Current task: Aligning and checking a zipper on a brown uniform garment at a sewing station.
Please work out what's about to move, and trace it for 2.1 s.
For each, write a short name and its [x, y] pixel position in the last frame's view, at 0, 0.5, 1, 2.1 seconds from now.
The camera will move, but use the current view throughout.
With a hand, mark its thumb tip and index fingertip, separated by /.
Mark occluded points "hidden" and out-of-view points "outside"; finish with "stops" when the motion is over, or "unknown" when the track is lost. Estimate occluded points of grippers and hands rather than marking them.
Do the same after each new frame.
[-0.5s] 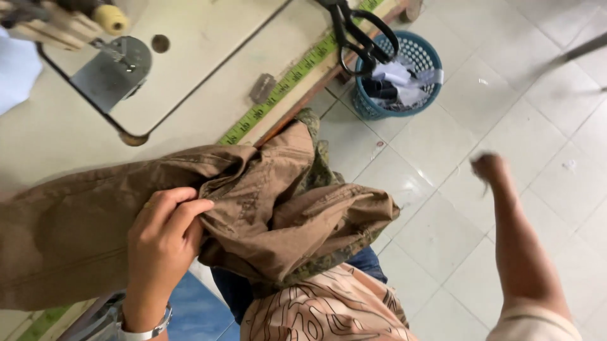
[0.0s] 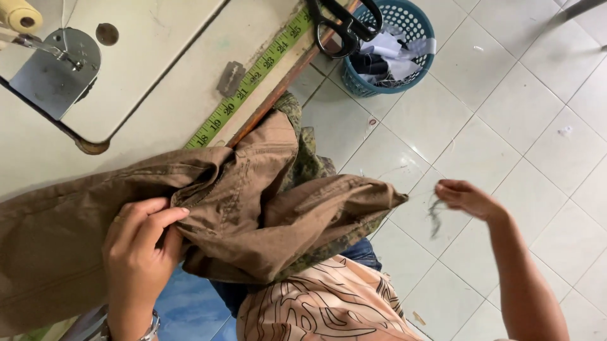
brown uniform garment: [194, 218] [190, 225] [137, 228] [102, 251]
dark thread scrap: [434, 216] [443, 98] hidden hidden
left hand: [173, 214]/[183, 211] [173, 230]/[182, 214] [7, 286]/[46, 269] outside
right hand: [437, 190]/[447, 197] [465, 72]/[461, 70] [439, 31]/[432, 30] [177, 217]/[171, 209]

